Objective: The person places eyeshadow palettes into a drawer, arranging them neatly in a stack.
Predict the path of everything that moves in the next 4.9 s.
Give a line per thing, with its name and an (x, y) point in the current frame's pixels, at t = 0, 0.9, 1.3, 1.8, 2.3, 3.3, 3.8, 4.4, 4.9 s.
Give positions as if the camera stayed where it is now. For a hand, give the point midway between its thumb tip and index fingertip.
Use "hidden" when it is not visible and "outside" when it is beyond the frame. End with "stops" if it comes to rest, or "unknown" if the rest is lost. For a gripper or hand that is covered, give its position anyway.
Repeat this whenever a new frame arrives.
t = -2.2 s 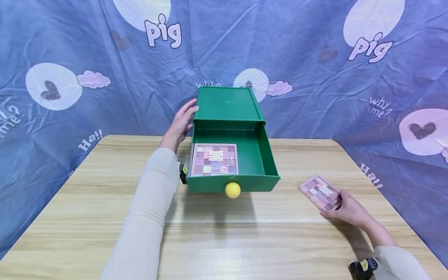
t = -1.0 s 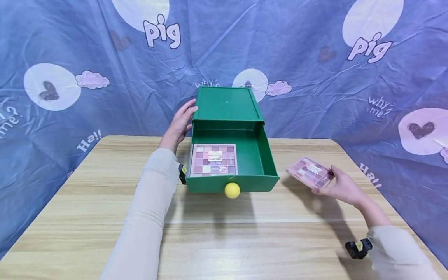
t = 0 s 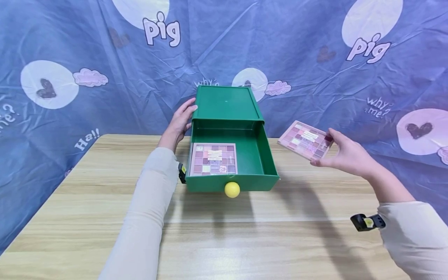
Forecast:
pink eyeshadow palette: (305, 142) (293, 129) (275, 128) (254, 133) (235, 143) (223, 154) (218, 156) stops
right hand: (326, 148) (317, 131) (299, 131) (276, 136) (255, 143) (243, 153) (236, 155) stops

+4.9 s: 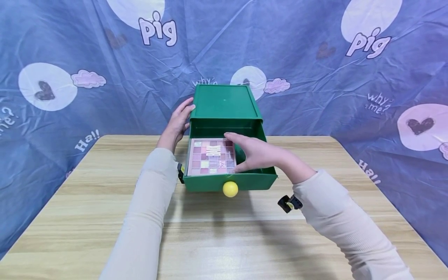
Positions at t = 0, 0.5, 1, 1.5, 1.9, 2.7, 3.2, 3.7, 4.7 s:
pink eyeshadow palette: (212, 156) (212, 156) (212, 156) (212, 156) (212, 156) (212, 156) (212, 156) (211, 152) (213, 133)
green drawer with yellow knob: (229, 160) (229, 160) (229, 160) (229, 160) (229, 160) (229, 160) (229, 159) (229, 156) (229, 143)
right hand: (231, 154) (239, 147) (255, 164) (254, 192) (243, 214) (227, 203) (227, 196) (226, 190) (227, 161)

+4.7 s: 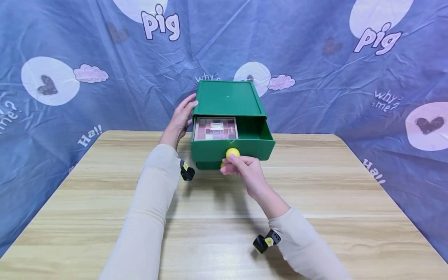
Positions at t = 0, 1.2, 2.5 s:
green drawer with yellow knob: (232, 140) (230, 129) (229, 126)
right hand: (230, 159) (230, 140) (228, 133)

